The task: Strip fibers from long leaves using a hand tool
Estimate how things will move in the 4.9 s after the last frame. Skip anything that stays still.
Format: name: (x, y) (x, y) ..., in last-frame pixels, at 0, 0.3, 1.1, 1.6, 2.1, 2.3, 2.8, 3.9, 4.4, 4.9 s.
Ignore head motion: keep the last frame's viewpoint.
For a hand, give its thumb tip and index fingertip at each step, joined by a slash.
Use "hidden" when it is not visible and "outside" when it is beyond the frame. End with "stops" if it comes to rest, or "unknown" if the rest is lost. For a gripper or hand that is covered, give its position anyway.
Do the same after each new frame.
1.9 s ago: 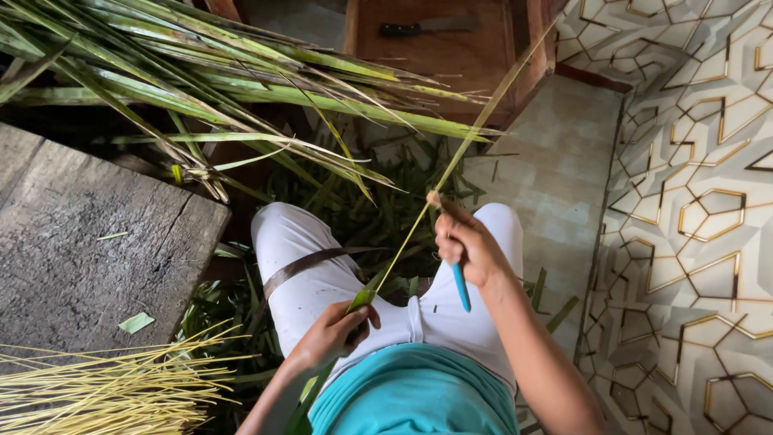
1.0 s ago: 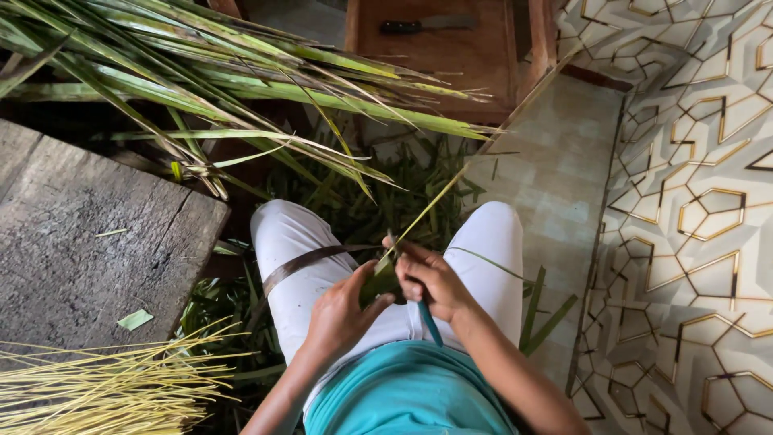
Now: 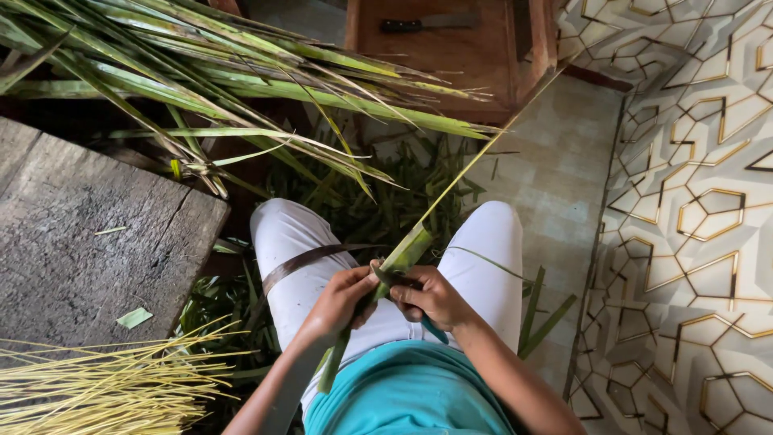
blue-handled knife: (413, 307) (418, 310) (430, 273) (415, 288) (418, 290) (408, 301) (417, 292) (427, 291) (416, 304) (409, 311)
long palm leaf with yellow midrib: (420, 222) (419, 219) (395, 210) (406, 222) (407, 219) (411, 226) (411, 224) (407, 226) (408, 230) (396, 222)
left hand: (374, 274)/(378, 291) (376, 274)/(383, 289) (362, 266)/(371, 264) (376, 281)/(384, 267) (381, 289)/(366, 257) (377, 289)/(368, 255) (367, 290)/(360, 254) (366, 294)/(387, 288) (364, 298)/(371, 269) (363, 293)/(381, 289)
right hand: (390, 288)/(398, 291) (393, 285)/(397, 288) (420, 239)/(412, 221) (397, 261)/(390, 245) (396, 268)/(388, 236) (389, 281)/(379, 256) (397, 267)/(385, 244) (410, 263)/(392, 245) (395, 276)/(381, 252) (392, 293)/(378, 270)

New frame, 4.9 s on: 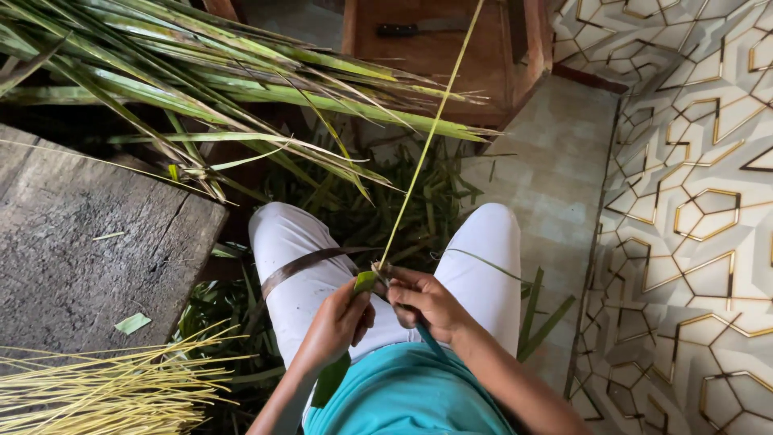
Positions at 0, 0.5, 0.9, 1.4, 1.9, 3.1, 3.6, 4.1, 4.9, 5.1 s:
blue-handled knife: (411, 312) (418, 310) (452, 262) (427, 293) (422, 297) (434, 278) (412, 311) (405, 309) (407, 291) (406, 290)
long palm leaf with yellow midrib: (397, 224) (405, 227) (417, 223) (410, 231) (408, 231) (415, 222) (411, 214) (422, 216) (430, 209) (425, 205)
left hand: (365, 295)/(382, 291) (366, 300)/(373, 308) (360, 313)/(367, 294) (361, 300)/(365, 281) (347, 299)/(355, 279) (374, 306)/(378, 300) (378, 290)/(382, 285) (375, 284)/(383, 275) (385, 277)/(385, 286) (382, 272)/(382, 283)
right hand: (393, 295)/(379, 271) (396, 289)/(382, 263) (440, 224)/(424, 207) (406, 265)/(389, 252) (405, 268)/(387, 249) (424, 238)/(411, 215) (393, 295)/(377, 260) (385, 297)/(369, 272) (389, 282)/(396, 295) (385, 276)/(393, 289)

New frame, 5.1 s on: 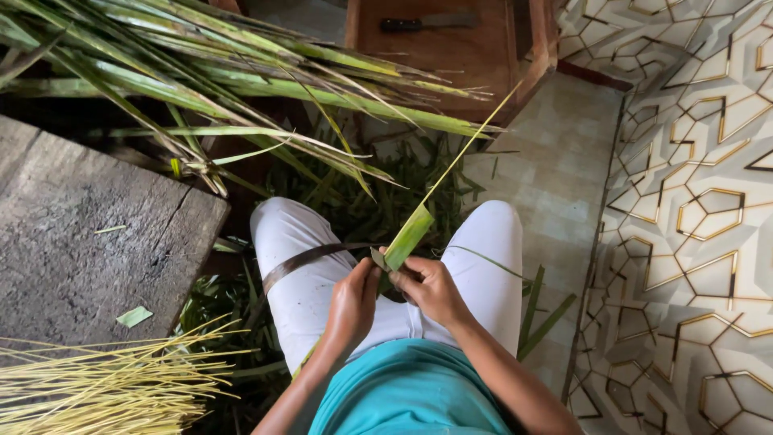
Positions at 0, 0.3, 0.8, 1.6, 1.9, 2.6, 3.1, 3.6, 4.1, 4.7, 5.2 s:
blue-handled knife: (403, 289) (432, 249) (422, 248) (431, 271) (425, 287) (451, 247) (422, 300) (422, 306) (442, 277) (428, 301) (420, 311)
long palm leaf with yellow midrib: (423, 204) (418, 213) (383, 208) (409, 215) (410, 207) (430, 194) (416, 195) (409, 185) (434, 193) (438, 196) (425, 193)
left hand: (379, 270)/(379, 282) (376, 287)/(378, 282) (378, 289)/(367, 263) (373, 292)/(392, 278) (366, 297)/(364, 257) (364, 311)/(367, 275) (372, 284)/(385, 289) (366, 279)/(379, 289) (376, 299)/(382, 303) (369, 301)/(373, 282) (370, 290)/(382, 295)
right hand: (383, 275)/(390, 288) (418, 244)/(414, 216) (412, 240)/(412, 208) (416, 244)/(402, 221) (401, 265)/(390, 235) (442, 208)/(434, 185) (401, 275)/(391, 252) (399, 285)/(387, 251) (430, 243)/(418, 219) (414, 269)/(397, 248) (398, 294)/(383, 264)

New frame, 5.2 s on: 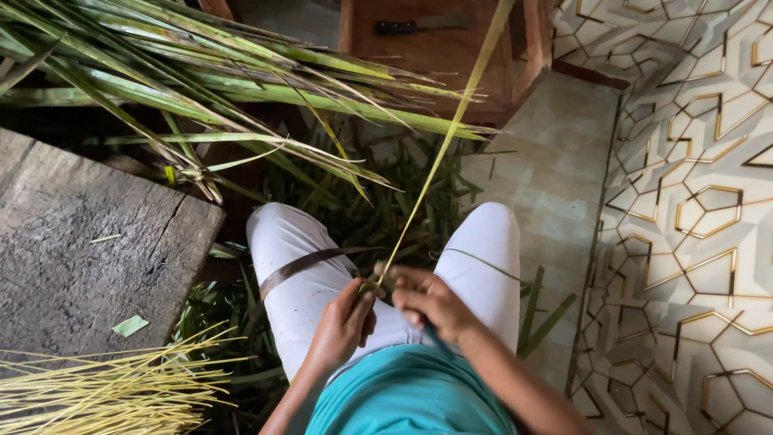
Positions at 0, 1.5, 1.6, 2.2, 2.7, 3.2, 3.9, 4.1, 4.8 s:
blue-handled knife: (419, 314) (418, 315) (429, 307) (409, 316) (465, 254) (452, 265) (421, 295) (420, 280) (463, 269)
long palm leaf with yellow midrib: (423, 196) (432, 189) (431, 185) (453, 199) (452, 196) (452, 194) (401, 172) (329, 187) (300, 239)
left hand: (369, 293)/(381, 298) (368, 296)/(379, 313) (369, 298)/(379, 317) (364, 306)/(369, 279) (351, 310)/(350, 283) (347, 318)/(354, 289) (386, 302)/(379, 282) (391, 274)/(382, 259) (363, 243)/(374, 231)
right hand: (397, 297)/(382, 267) (398, 302)/(389, 293) (407, 281)/(386, 266) (389, 290)/(374, 267) (457, 214)/(444, 194) (445, 220)/(431, 207) (402, 263)/(397, 232) (391, 293)/(414, 236) (449, 254)/(440, 229)

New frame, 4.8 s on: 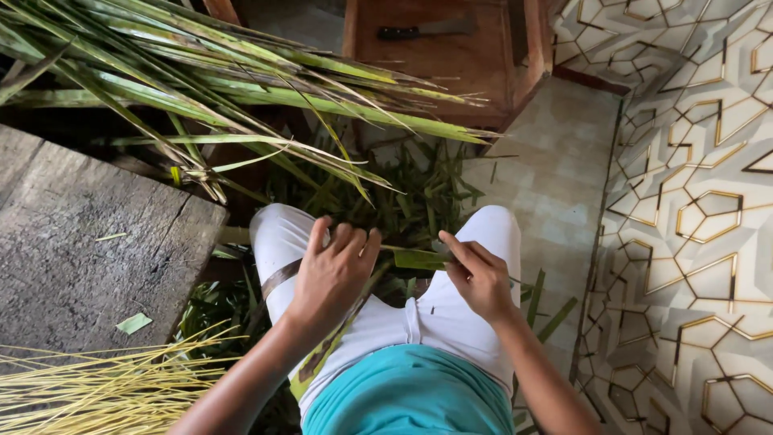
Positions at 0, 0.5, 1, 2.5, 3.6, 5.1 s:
blue-handled knife: (464, 271) (435, 300) (417, 281) (422, 272) (439, 238) (430, 261)
long palm leaf with yellow midrib: (302, 239) (384, 256) (387, 271) (389, 256) stops
left hand: (364, 244)/(375, 232) (382, 270)/(388, 264) (384, 284)/(391, 275) (381, 280)/(391, 267) (374, 281)/(385, 268) (372, 285)/(381, 265)
right hand: (449, 256)/(441, 231) (418, 285)/(418, 243) (402, 273)/(410, 234) (404, 237)/(399, 239) (429, 207)/(422, 186) (418, 226)/(404, 207)

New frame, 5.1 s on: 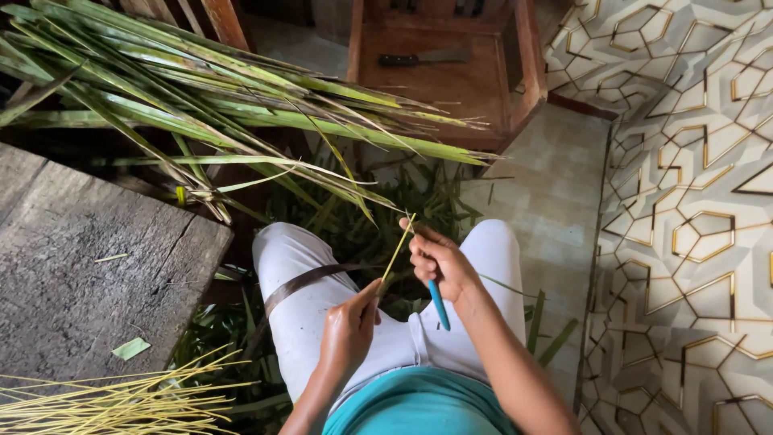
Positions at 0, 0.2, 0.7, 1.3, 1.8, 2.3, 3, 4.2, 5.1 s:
blue-handled knife: (430, 278) (438, 263) (422, 297) (439, 275) (432, 293) (417, 312) (435, 288) (447, 273) (411, 293)
long palm leaf with yellow midrib: (385, 274) (380, 279) (384, 279) (380, 280) (390, 283) (381, 274) (374, 284) (218, 376) hidden
left hand: (373, 302)/(382, 282) (371, 304)/(377, 283) (369, 308)/(377, 287) (368, 309)/(376, 289) (379, 305)/(392, 288) (373, 296)/(378, 279) (365, 309)/(365, 286) (315, 314)/(319, 298) (204, 338)/(205, 327)
right hand: (418, 243)/(405, 224) (417, 242)/(403, 223) (418, 245)/(404, 228) (429, 238)/(418, 220) (417, 259)/(401, 241) (397, 278)/(383, 254) (418, 245)/(408, 230) (440, 234)/(427, 223) (392, 261)/(382, 250)

